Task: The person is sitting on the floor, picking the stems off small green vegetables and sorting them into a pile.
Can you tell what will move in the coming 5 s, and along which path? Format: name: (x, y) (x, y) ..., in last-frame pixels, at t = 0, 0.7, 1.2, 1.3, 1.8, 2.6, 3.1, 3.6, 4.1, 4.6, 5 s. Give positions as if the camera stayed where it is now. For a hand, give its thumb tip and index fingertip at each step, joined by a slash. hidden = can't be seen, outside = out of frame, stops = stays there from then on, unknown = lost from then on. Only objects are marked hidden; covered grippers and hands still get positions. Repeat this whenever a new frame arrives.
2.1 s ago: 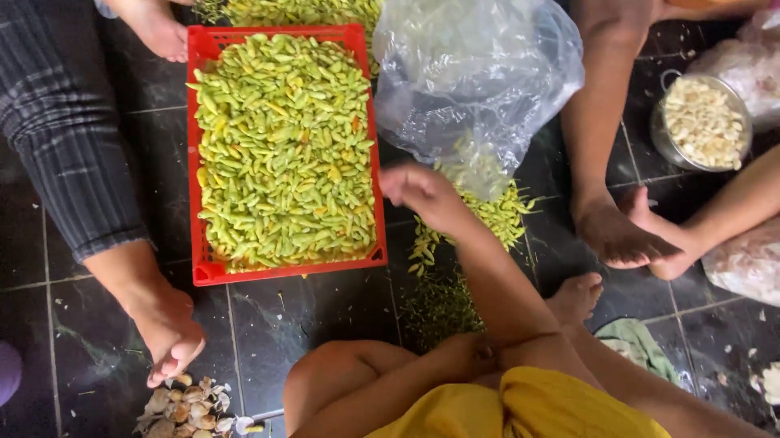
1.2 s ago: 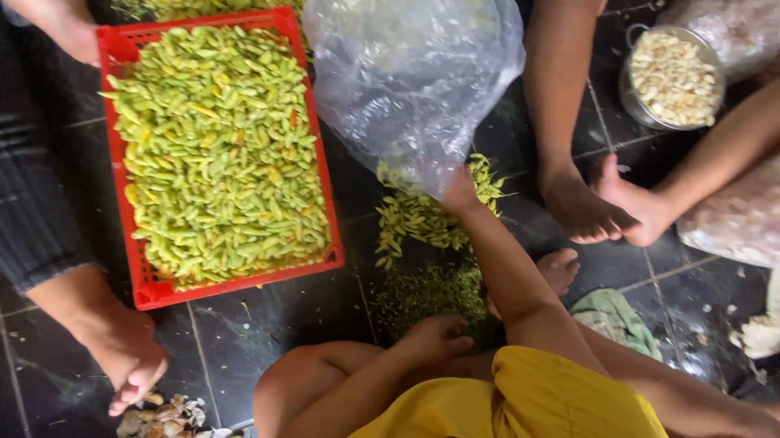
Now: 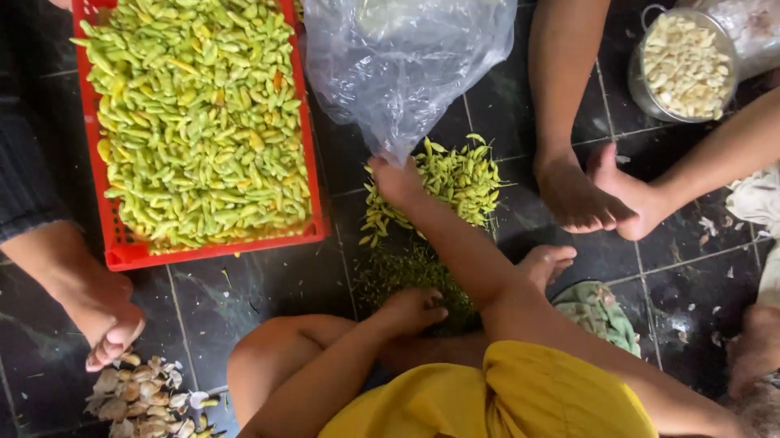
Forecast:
clear plastic bag: (402, 55) (395, 123) stops
handful of green chilies: hidden (419, 275) (432, 321) (428, 315) (424, 314) (417, 289) (393, 281) (391, 262) hidden hidden hidden
left hand: (444, 315)/(439, 301) (422, 283)/(414, 268) (423, 320)/(423, 310) (423, 322)/(421, 310) (421, 312)/(421, 309) (416, 279)/(418, 281) (402, 278)/(405, 277) (394, 266)/(397, 267) (398, 279)/(402, 281) (398, 272)/(399, 269) (400, 272)/(404, 273)
right hand: (376, 161)/(376, 162) (427, 278)/(429, 269) (435, 314)/(432, 306) (432, 312)/(430, 304) (430, 307)/(433, 308) (427, 289)/(428, 291) (419, 277)/(432, 285) (403, 263)/(408, 269) (420, 271)/(431, 266) (403, 234)/(410, 225) (398, 228)/(404, 225)

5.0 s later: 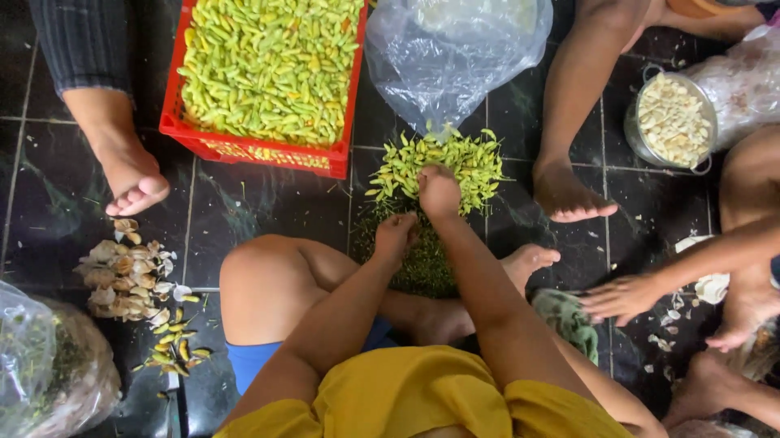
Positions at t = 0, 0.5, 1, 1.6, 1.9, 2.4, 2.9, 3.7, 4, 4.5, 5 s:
handful of green chilies: hidden (424, 227) (414, 219) (427, 229) (433, 236) (430, 251) (425, 256) (397, 242) (417, 244) (416, 238) (411, 229)
left hand: (413, 216)/(415, 222) (435, 230)/(436, 231) (419, 217)/(420, 216) (430, 220)/(426, 223) (439, 239)/(432, 238) (442, 258)/(438, 250) (430, 241)/(430, 242) (403, 223)/(403, 224) (420, 237)/(415, 237) (418, 230)/(423, 226) (422, 226)/(413, 227)
right hand: (420, 176)/(426, 177) (443, 226)/(441, 225) (425, 191)/(433, 188) (445, 232)/(444, 235) (445, 244)/(444, 243) (447, 255)/(442, 258) (448, 250)/(445, 249) (434, 265)/(452, 257) (425, 235)/(426, 232) (435, 222)/(436, 217) (425, 227)/(423, 224)

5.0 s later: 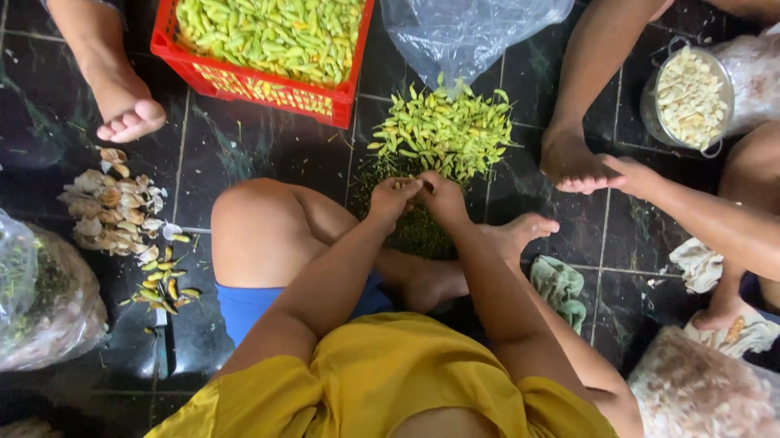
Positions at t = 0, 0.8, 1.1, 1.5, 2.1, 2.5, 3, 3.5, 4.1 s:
handful of green chilies: (406, 186) (406, 204) (408, 204) (412, 200) (405, 191) (412, 204) hidden hidden hidden
left hand: (417, 183)/(408, 185) (409, 186)/(412, 186) (414, 186)/(412, 188) (419, 195)/(413, 195) (420, 188)/(416, 189) (421, 187)/(417, 193) outside (427, 201)/(415, 191) (425, 184)/(423, 189)
right hand: (420, 184)/(418, 182) (435, 172)/(443, 173) (438, 173)/(445, 171) (426, 202)/(426, 207) (462, 157)/(467, 156) (427, 200)/(428, 206) (438, 194)/(438, 191) (453, 155)/(457, 147) (438, 206)/(442, 213)

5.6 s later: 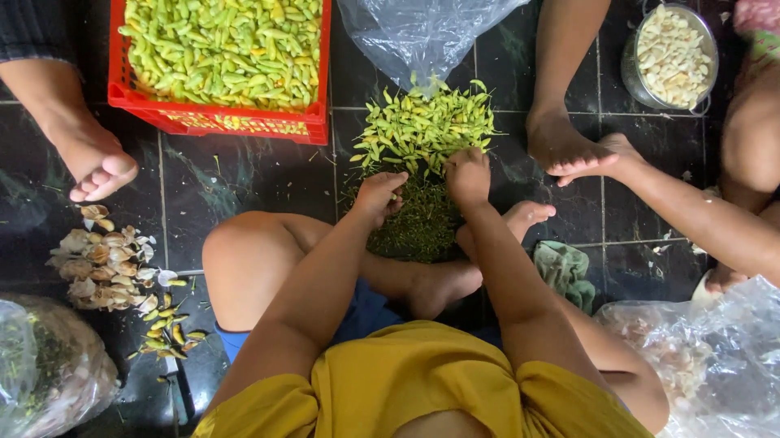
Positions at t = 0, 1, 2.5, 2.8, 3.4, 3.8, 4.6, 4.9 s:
handful of green chilies: (396, 197) (404, 196) (397, 192) (395, 196) (402, 201) (323, 66) hidden hidden
left hand: (403, 176)/(402, 181) (411, 183)/(406, 184) (401, 181)/(402, 182) (402, 179)/(401, 184) (408, 190)/(404, 195) (308, 53)/(320, 43) (260, 189)/(258, 186) (241, 57)/(231, 39)
right hand: (444, 166)/(451, 167) (438, 176)/(442, 178) (427, 190)/(432, 200) (423, 165)/(434, 165) (412, 202)/(422, 205) (427, 207)/(425, 203) (425, 221)/(426, 214) (426, 209)/(426, 203)

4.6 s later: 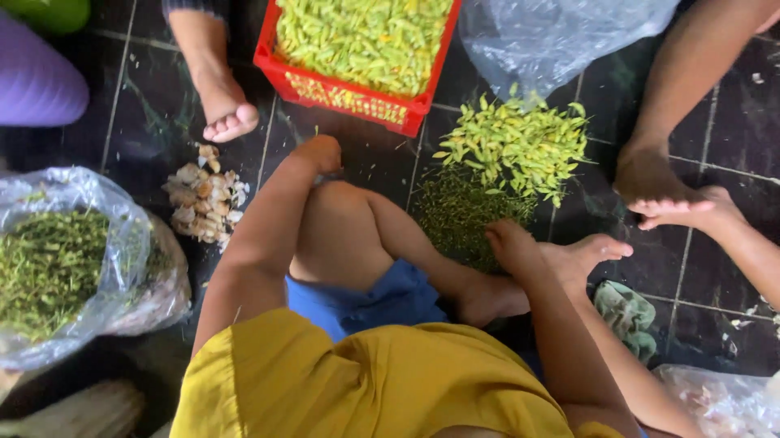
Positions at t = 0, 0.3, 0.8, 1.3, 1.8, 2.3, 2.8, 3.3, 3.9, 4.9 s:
handful of green chilies: hidden hidden hidden (470, 205) (467, 202) (464, 199) (454, 202) (460, 207) (466, 202) (469, 205)
left hand: (339, 167)/(337, 164) (379, 40)/(374, 24) (488, 215)/(484, 207) (472, 209)/(468, 205) (471, 202)/(469, 201) (475, 196)/(465, 198) (465, 188)/(461, 194) (474, 198)/(470, 203) stops
right hand: (486, 232)/(488, 226) (490, 221)/(491, 215) (487, 179)/(491, 179) (480, 200)/(479, 203) (487, 186)/(495, 189) (473, 211)/(476, 217) (492, 196)/(495, 195) (485, 214)/(485, 215) (481, 200)/(479, 208) (487, 214)/(480, 211)

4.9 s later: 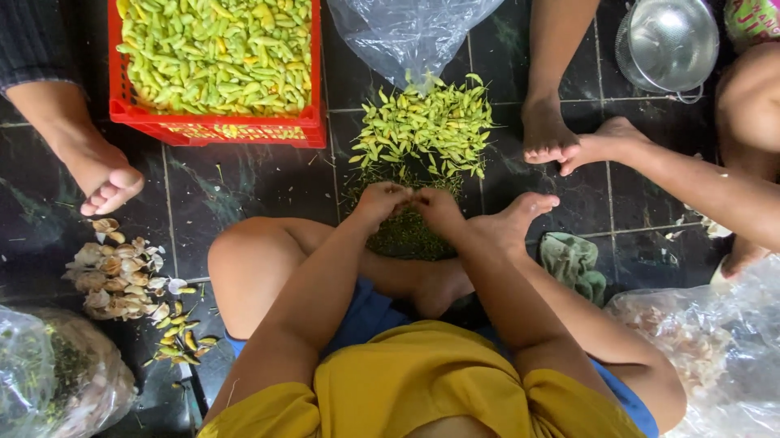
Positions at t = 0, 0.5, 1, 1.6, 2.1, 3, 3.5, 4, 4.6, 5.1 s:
handful of green chilies: (402, 198) (392, 201) (405, 202) (393, 204) (399, 198) (385, 203) (397, 205) (333, 106) hidden hidden
left hand: (408, 190)/(404, 193) (398, 191)/(402, 191) (410, 207)/(405, 204) (399, 197)/(401, 195) (408, 205)/(406, 197) (388, 182)/(390, 193) (407, 198)/(402, 199) (329, 73)/(334, 77) (407, 188)/(399, 186) (391, 186)/(388, 192)
right hand: (422, 202)/(415, 202) (425, 161)/(437, 160) (415, 195)/(417, 200) (423, 174)/(425, 175) (421, 190)/(417, 190) (416, 171)/(416, 168) (412, 196)/(411, 196) (439, 186)/(434, 180) (416, 199)/(413, 197) (401, 193)/(398, 192)

